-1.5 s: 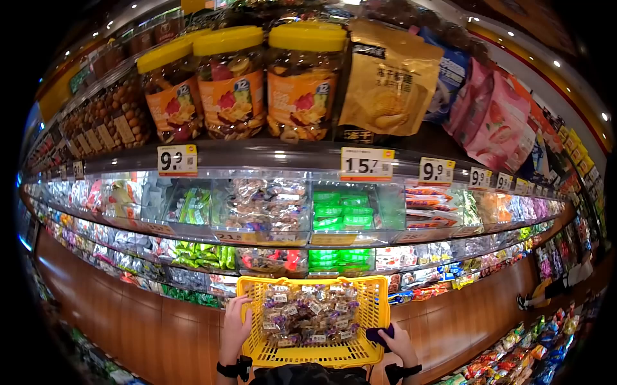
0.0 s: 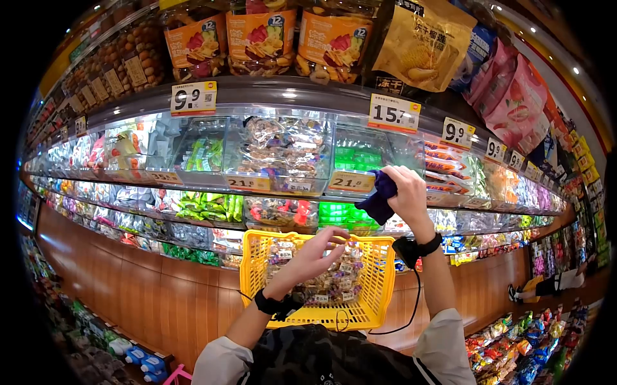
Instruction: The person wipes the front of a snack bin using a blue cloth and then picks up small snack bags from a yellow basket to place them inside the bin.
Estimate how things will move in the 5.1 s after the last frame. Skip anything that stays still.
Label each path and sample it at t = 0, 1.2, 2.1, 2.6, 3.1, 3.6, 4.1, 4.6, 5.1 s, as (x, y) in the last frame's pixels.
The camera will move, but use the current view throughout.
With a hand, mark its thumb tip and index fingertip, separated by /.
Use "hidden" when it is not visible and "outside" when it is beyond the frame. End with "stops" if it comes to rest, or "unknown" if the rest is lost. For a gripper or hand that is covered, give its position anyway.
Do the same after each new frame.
dark blue cloth: (377, 199) (385, 269) (381, 194) (352, 180) (333, 221) (367, 257) (354, 175) (366, 241) (336, 197)
clear plastic snack bin: (371, 164) (368, 216) (373, 216) (369, 216) (364, 219) (367, 217) (364, 215) (366, 219) (369, 217)
left hand: (343, 246)/(346, 234) (341, 247)/(325, 216) (341, 253)/(320, 221) (345, 261)/(323, 224) (341, 260)/(321, 220) (334, 260)/(319, 226) stops
right hand: (388, 183)/(384, 171) (386, 274)/(385, 259) (420, 197)/(415, 185) (373, 166)/(365, 164) (337, 212)/(325, 226) (377, 267)/(375, 256) (360, 180)/(363, 166) (375, 246)/(372, 226) (341, 199)/(340, 186)

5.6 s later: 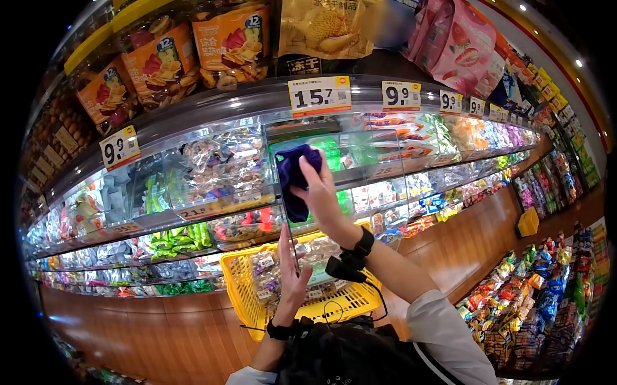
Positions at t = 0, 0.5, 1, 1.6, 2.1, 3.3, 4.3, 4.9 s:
dark blue cloth: (294, 177) (303, 247) (371, 242) (365, 177) (338, 255) (302, 166) (355, 158) (330, 160)
right hand: (301, 159)/(301, 146) (311, 251)/(302, 233) (377, 247)/(378, 242) (371, 198)/(369, 190) (335, 257)/(336, 249) (327, 153)/(322, 150) (366, 146)/(374, 137) (322, 157)/(339, 138)

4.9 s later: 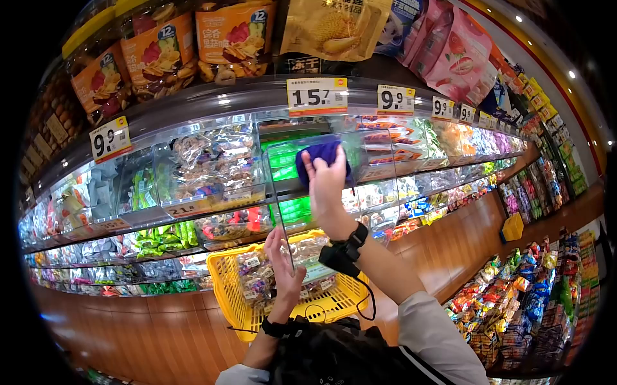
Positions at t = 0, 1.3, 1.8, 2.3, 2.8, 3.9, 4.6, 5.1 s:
dark blue cloth: (322, 161) (372, 186) (350, 159) (355, 191) (340, 248) (316, 210) (344, 246) (343, 206)
clear plastic snack bin: (330, 201) (335, 204) (332, 204) (333, 207) (337, 206) (336, 204) (321, 192) (317, 174)
left hand: (301, 262)/(275, 227) (301, 263)/(275, 226) (299, 263)/(275, 229) (296, 264)/(274, 229) (297, 263)/(275, 228) (298, 263)/(276, 229) (295, 243)/(270, 217) (283, 244)/(276, 227)
right hand: (315, 157)/(332, 139) (397, 163)/(398, 145) (347, 178)/(343, 160) (348, 211)/(347, 202) (346, 249)/(344, 240) (313, 227)/(312, 213) (349, 258)/(328, 255) (346, 221)/(333, 216)

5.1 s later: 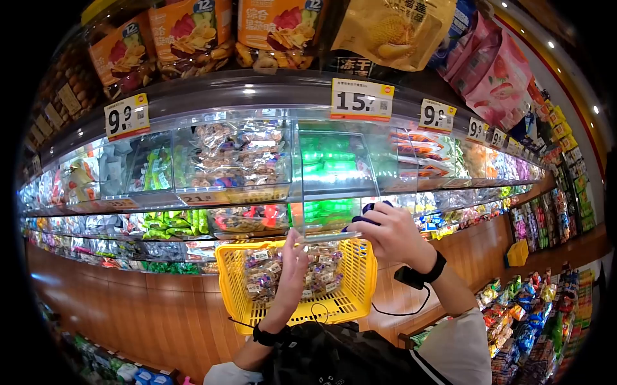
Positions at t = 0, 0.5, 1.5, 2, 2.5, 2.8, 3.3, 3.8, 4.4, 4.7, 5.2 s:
dark blue cloth: (368, 218) (361, 177) (386, 202) (282, 273) (241, 272) (249, 277) (259, 269) (140, 193) (162, 205) stops
clear plastic snack bin: (345, 180) (341, 162) (334, 159) stops
small clear snack bag: hidden hidden hidden hidden hidden hidden hidden hidden hidden (302, 264) (328, 258)
left hand: (302, 249)/(295, 228) (313, 230)/(304, 202) (335, 264)/(345, 245) (299, 290)/(258, 253) (248, 291)/(235, 272) (241, 292)/(235, 280) (255, 281)/(250, 269) (140, 204)/(119, 173) (158, 191)/(149, 174) (157, 204)/(145, 182) (143, 190)/(145, 177)
right hand: (368, 233)/(357, 227) (356, 196)/(352, 187) (401, 211)/(418, 184) (299, 282)/(280, 264) (253, 228)/(251, 228) (274, 247)/(275, 247) (290, 235)/(286, 233) (280, 259)/(275, 255) (309, 264)/(310, 254) (288, 271)/(295, 246) (318, 273)/(315, 232)

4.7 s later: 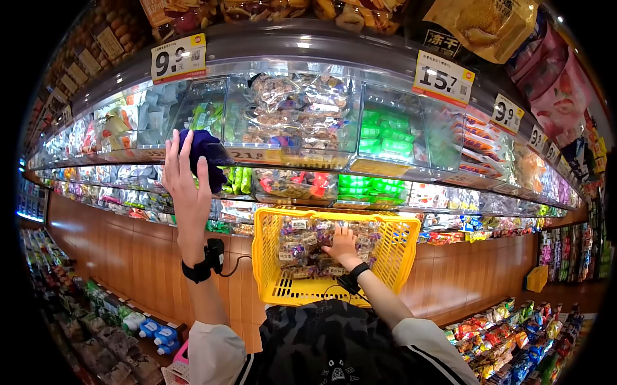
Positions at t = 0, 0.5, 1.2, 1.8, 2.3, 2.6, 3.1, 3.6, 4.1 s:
small clear snack bag: (339, 241) (375, 239) (381, 146) (379, 151) stops
small clear snack bag: hidden hidden hidden hidden (362, 253) (365, 256) (436, 143) (411, 154) (409, 155)
left hand: (200, 156)/(190, 131) (186, 140)/(191, 126) (185, 128)/(187, 129) stops
right hand: (324, 245)/(336, 221) (361, 254)/(369, 210) (378, 142)/(371, 117) (391, 131)/(386, 119) (358, 261)/(359, 249) (362, 262)/(365, 248) (449, 159)/(452, 132) (419, 141)/(421, 134) (408, 155)/(406, 143)

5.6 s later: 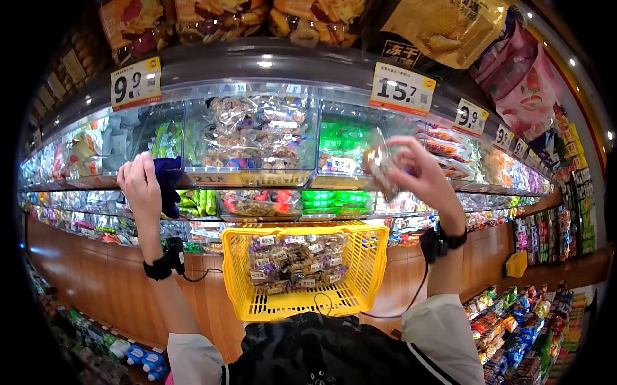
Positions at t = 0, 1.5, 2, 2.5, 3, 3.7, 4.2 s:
small clear snack bag: (383, 166) (337, 140) stops
small clear snack bag: hidden hidden (324, 261) (336, 272) (378, 140) (369, 144) (373, 136)
right hand: (389, 173)/(385, 148) (365, 266)/(346, 261) (320, 263)/(320, 256) (345, 262)/(346, 261) (384, 124)/(377, 119) (356, 148)/(367, 129) (361, 129)/(370, 123)

